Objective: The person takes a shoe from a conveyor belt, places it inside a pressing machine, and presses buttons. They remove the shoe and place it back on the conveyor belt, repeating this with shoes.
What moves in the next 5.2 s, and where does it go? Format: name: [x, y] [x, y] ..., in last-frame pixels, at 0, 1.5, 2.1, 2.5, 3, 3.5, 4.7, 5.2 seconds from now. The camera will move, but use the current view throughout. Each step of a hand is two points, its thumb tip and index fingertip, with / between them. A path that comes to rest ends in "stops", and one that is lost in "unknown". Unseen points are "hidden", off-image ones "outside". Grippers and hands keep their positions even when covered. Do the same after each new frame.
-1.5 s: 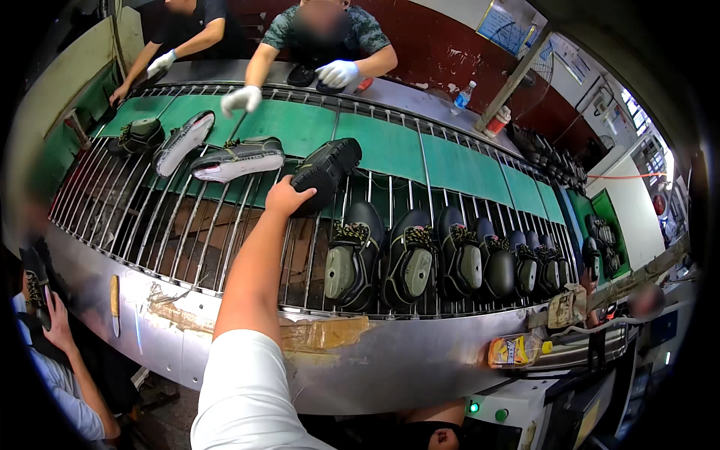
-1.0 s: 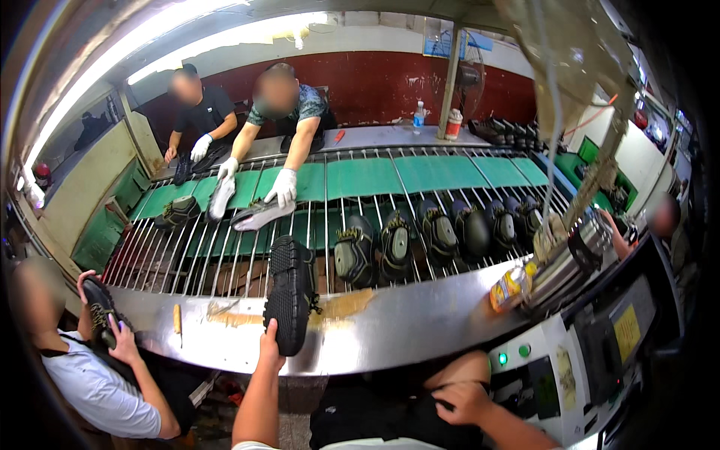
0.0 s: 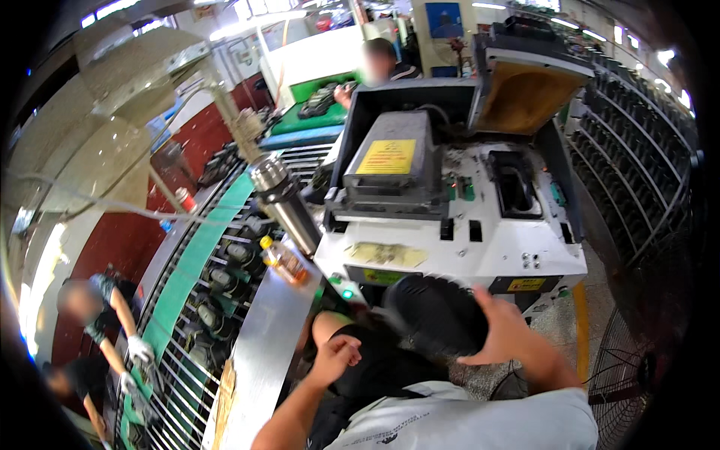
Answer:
black safety shoe with olive trim: [436, 316] [516, 177] [516, 177] hidden hidden hidden hidden hidden
black safety shoe with olive trim: hidden [403, 172] [403, 172] [407, 177] [433, 170] [262, 316] [195, 357] [191, 349]
left hand: [355, 345]/[361, 345] [472, 314]/[474, 316] [262, 373]/[262, 374] [251, 415]/[252, 420] [252, 413]/[255, 416] [242, 378]/[245, 343] [219, 367]/[195, 365] [219, 359]/[197, 361]
right hand: [466, 356]/[476, 286] [574, 298]/[569, 305] [394, 306]/[395, 291] [396, 166]/[420, 143] [421, 197]/[451, 178] [299, 334]/[295, 310] [376, 265]/[374, 255] [374, 267]/[371, 258]

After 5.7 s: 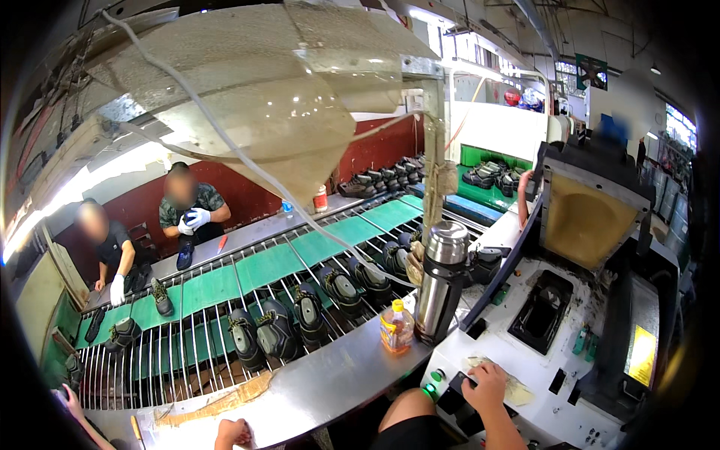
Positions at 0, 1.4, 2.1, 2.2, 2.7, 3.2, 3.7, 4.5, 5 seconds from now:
black safety shoe with olive trim: hidden hidden hidden hidden hidden [626, 331] [628, 324] [535, 378] [346, 402]
left hand: [248, 428]/[244, 429] [245, 420]/[252, 443] [253, 423]/[263, 447] [254, 423]/[264, 448] [251, 407]/[264, 428] [267, 431]/[269, 437] [266, 440]/[265, 443] [293, 434]/[294, 437] [279, 416]/[313, 401]
right hand: [468, 382]/[472, 377] [506, 414]/[512, 399] [513, 417]/[523, 403] [513, 416]/[522, 402] [505, 403]/[509, 396] [610, 341]/[631, 318] [621, 343]/[638, 328] [618, 375]/[633, 377] [461, 407]/[440, 371]

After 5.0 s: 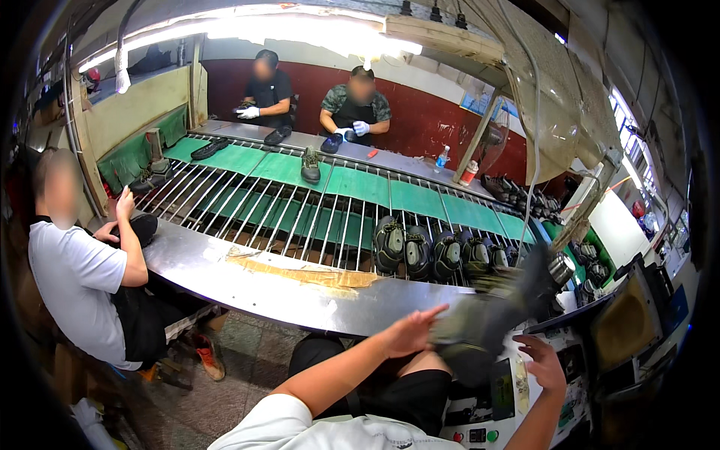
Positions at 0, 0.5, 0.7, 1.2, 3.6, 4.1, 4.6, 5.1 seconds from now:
black safety shoe with olive trim: [486, 321] [348, 246] [353, 233] [364, 239] [383, 244] stops
left hand: [413, 313]/[434, 316] [338, 239]/[338, 237] [356, 230]/[347, 220] [362, 241]/[354, 225] unknown
right hand: [535, 364]/[530, 338] [430, 364]/[459, 350] [427, 355]/[456, 350] [432, 354]/[452, 354] [437, 358]/[457, 355] [367, 326]/[375, 310] [273, 284]/[273, 268] [273, 285]/[274, 271]

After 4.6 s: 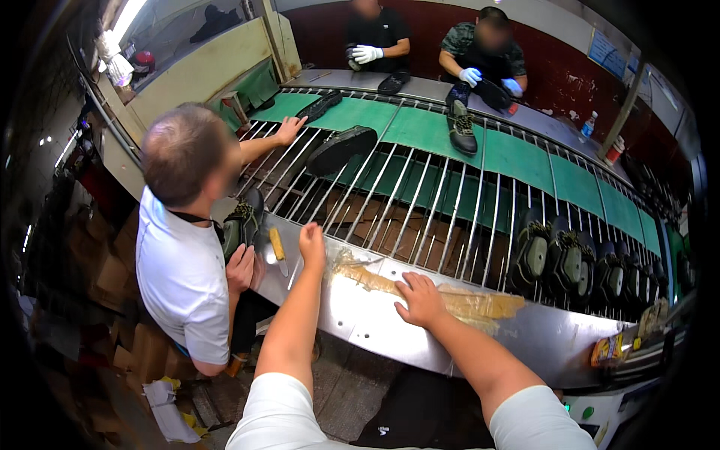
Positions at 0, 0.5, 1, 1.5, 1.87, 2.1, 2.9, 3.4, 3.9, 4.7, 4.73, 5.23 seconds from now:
black safety shoe with olive trim: [341, 151] [347, 146] [329, 153] [344, 188] [390, 346] [414, 435] hidden hidden hidden hidden hidden hidden
left hand: [317, 226]/[317, 225] [336, 166]/[309, 149] [335, 181]/[317, 174] [331, 208]/[320, 208] [343, 353]/[338, 339] [365, 427]/[368, 408] [469, 381]/[464, 375] [466, 390]/[463, 392] outside outside outside [483, 376]/[483, 372]
right hand: [401, 303]/[404, 281] [401, 305]/[405, 285] [404, 304]/[407, 283] [399, 302]/[402, 282] [406, 355]/[403, 323] [423, 440]/[424, 413] unknown

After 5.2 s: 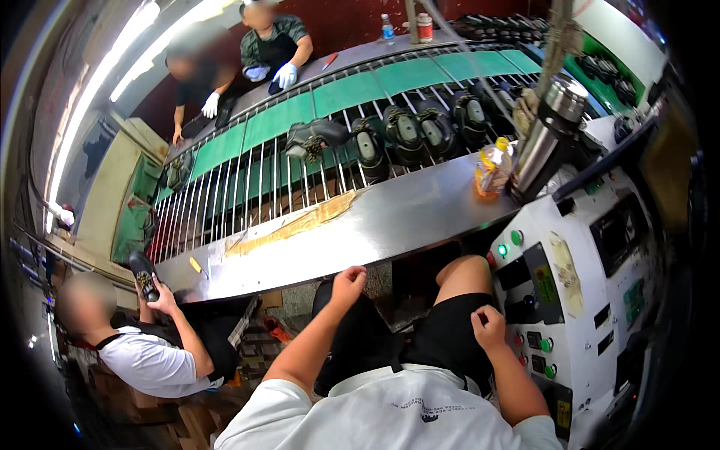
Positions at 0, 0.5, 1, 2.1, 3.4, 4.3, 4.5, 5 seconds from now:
black safety shoe with olive trim: [316, 138] [316, 138] [312, 142] [458, 308] [629, 211] hidden hidden hidden
left hand: [364, 274]/[364, 271] [337, 160]/[340, 145] [336, 151]/[340, 141] [406, 231]/[419, 240] [321, 245]/[319, 250] [330, 243]/[328, 248] stops
right hand: [475, 314]/[478, 316] [465, 267]/[470, 272] [464, 263]/[470, 267] [487, 304]/[444, 291] [603, 200]/[616, 186] [512, 217]/[517, 213] [514, 215]/[519, 211] [518, 207]/[520, 206]

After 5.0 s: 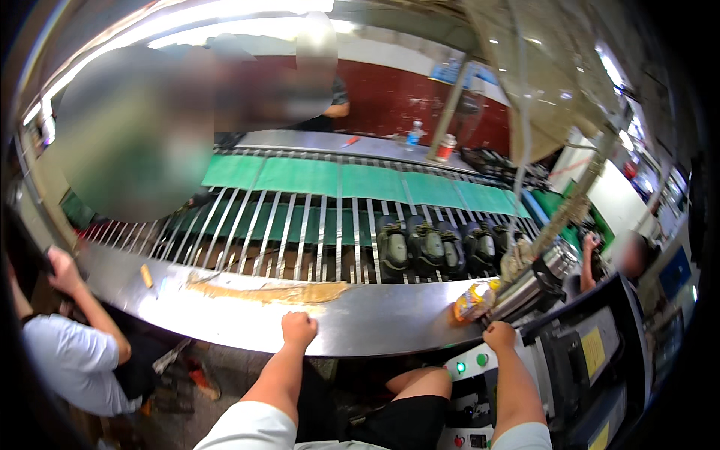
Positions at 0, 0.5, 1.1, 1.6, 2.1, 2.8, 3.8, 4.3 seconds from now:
black safety shoe with olive trim: hidden [172, 220] [172, 220] [170, 220] [177, 215] [324, 364] [351, 343] [365, 349]
left hand: [311, 320]/[306, 324] [318, 318]/[313, 322] [243, 268]/[240, 262] [201, 220]/[201, 207] [187, 228]/[186, 217] [279, 323]/[281, 313] [352, 320]/[347, 293] [365, 336]/[356, 319]
right hand: [487, 334]/[489, 333] [468, 325]/[470, 324] [287, 318]/[287, 309] [285, 322]/[286, 315] [283, 314]/[286, 310] [380, 370]/[356, 363] unknown

